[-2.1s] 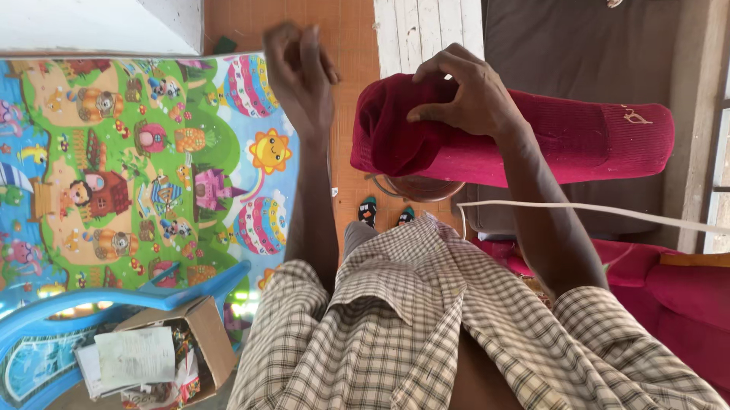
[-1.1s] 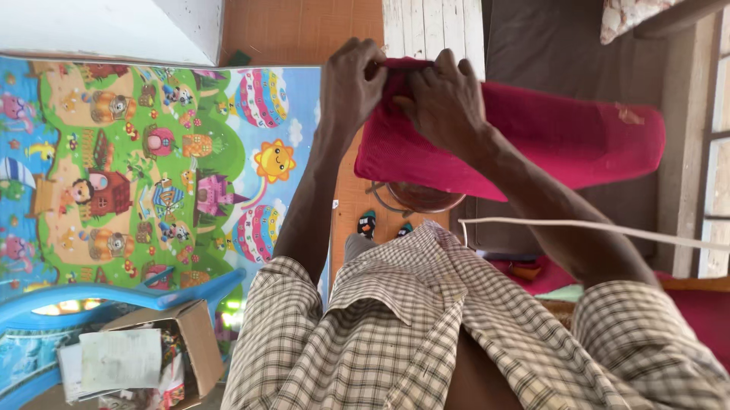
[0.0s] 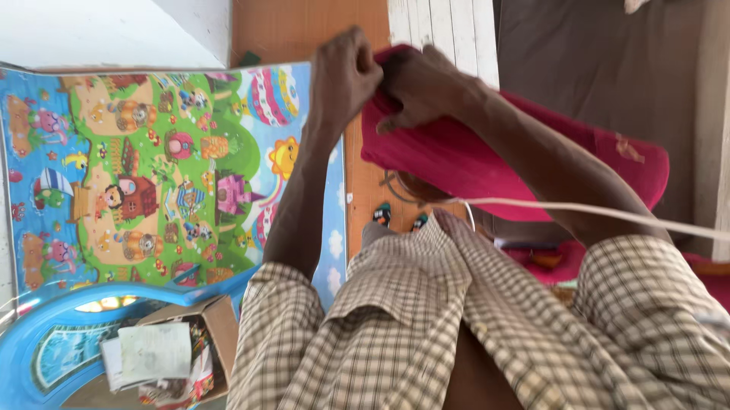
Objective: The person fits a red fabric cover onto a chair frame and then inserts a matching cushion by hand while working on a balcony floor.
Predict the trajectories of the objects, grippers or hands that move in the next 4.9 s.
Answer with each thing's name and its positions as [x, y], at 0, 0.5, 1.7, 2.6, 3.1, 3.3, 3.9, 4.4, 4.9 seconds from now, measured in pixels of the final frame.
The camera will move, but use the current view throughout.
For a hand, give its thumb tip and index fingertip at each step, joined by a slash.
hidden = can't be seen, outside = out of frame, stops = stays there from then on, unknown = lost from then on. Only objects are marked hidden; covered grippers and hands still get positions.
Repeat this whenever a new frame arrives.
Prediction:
red fabric-covered seat cushion: [502, 154] [505, 155] [532, 138] [519, 128] [512, 132] [510, 127] [503, 117] [503, 121] [562, 101]
left hand: [371, 59]/[360, 59] [363, 79]/[367, 62] [458, 124]/[450, 56] [398, 68]/[398, 74] [401, 68]/[402, 70] [402, 65]/[403, 65] [522, 133]/[510, 70] [555, 101]/[516, 95] [513, 25]/[485, 35]
right hand: [383, 134]/[394, 92] [383, 111]/[394, 92] [478, 148]/[511, 72] [650, 113]/[651, 115] [604, 122]/[614, 107] [625, 102]/[627, 105] [621, 103]/[624, 103] [629, 84]/[636, 86] [616, 137]/outside

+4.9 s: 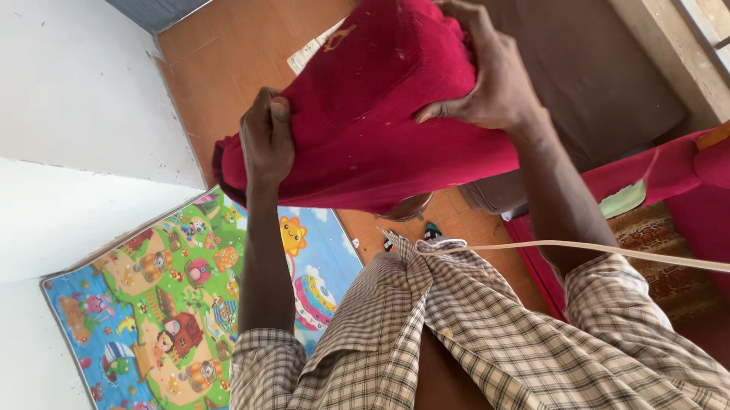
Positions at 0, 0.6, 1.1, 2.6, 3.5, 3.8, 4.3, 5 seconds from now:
red fabric-covered seat cushion: [365, 120] [422, 132] [386, 144] [377, 156] [376, 166] [382, 166] [376, 142] [372, 132]
left hand: [287, 93]/[289, 103] [324, 157]/[291, 121] [335, 130]/[332, 118] [327, 200]/[307, 171] [308, 166]/[301, 166] [314, 162]/[301, 170] [320, 114]/[310, 97] [360, 109]/[324, 62]
right hand: [418, 124]/[445, 4] [414, 151]/[407, 98] [387, 140]/[394, 128] [461, 130]/[474, 109] [473, 173]/[467, 168] [469, 147]/[470, 139] [436, 89]/[462, 88] [446, 120]/[445, 42]

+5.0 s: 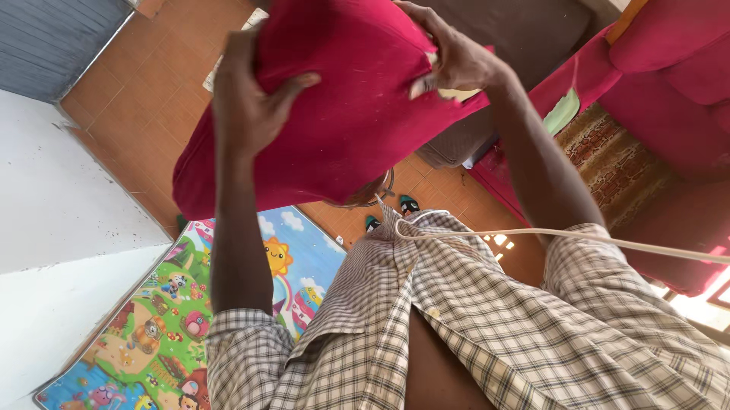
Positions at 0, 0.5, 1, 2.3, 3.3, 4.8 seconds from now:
red fabric-covered seat cushion: [336, 108] [398, 95] [363, 90] [344, 79] [331, 85] [339, 81]
left hand: [321, 82]/[272, 29] [310, 126]/[235, 67] [364, 108]/[328, 44] [417, 34]/[410, 16] [437, 51]/[414, 48] [428, 126]/[412, 121]
right hand: [413, 89]/[404, 3] [389, 120]/[392, 50] [418, 59]/[432, 37] [404, 135]/[403, 131] [448, 42]/[451, 30] [440, 93]/[469, 64]

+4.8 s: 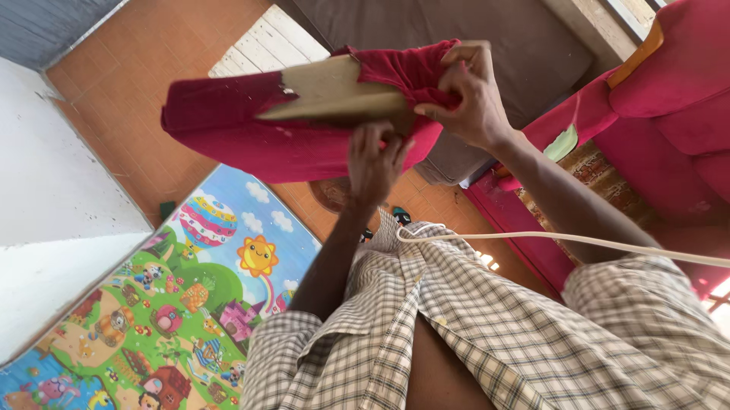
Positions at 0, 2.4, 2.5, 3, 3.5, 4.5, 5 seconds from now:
red fabric-covered seat cushion: [319, 114] outside outside [715, 213] [681, 200] [625, 196] [616, 201]
left hand: [412, 145]/[396, 142] outside/[720, 120] outside/[720, 129] outside [707, 129]/[703, 127] [633, 129]/[616, 132] [626, 131]/[607, 138]
right hand: [418, 115]/[442, 84] [697, 289]/outside outside [660, 300]/[653, 308] [700, 264]/[704, 274] [665, 246]/[664, 256] [654, 239]/[659, 242]

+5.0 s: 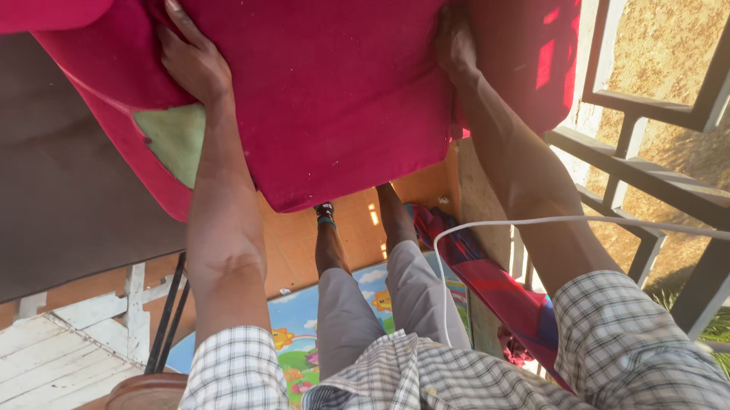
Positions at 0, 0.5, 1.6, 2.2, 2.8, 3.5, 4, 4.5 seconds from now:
left hand: [174, 7]/[193, 29] [173, 19]/[195, 40] [211, 15]/[223, 26] [317, 38]/outside [265, 16]/outside [322, 42]/outside [316, 8]/outside [270, 25]/outside
right hand: [445, 11]/outside outside outside [400, 1]/outside [400, 1]/outside outside [326, 6]/outside outside

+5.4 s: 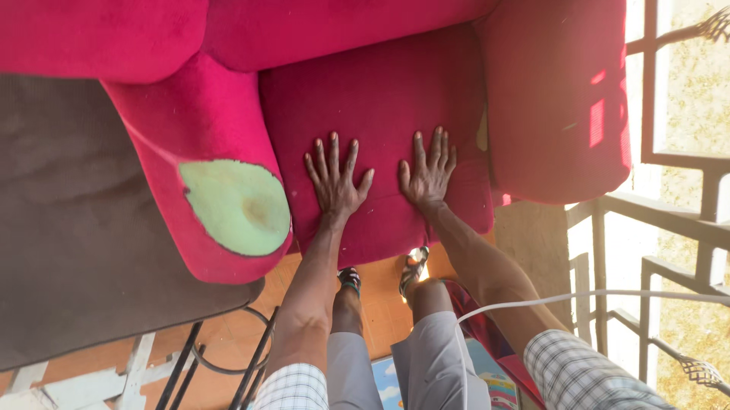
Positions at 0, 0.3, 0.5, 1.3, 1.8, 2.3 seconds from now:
left hand: [372, 171]/[353, 141] [379, 194]/[360, 168] [392, 234]/[384, 212] [328, 266]/[336, 260] [384, 285]/[380, 256] outside
right hand: [403, 162]/[420, 133] [407, 169]/[421, 143] [396, 223]/[400, 198] [433, 245]/[431, 223] [404, 276]/[413, 239] outside/[417, 401]

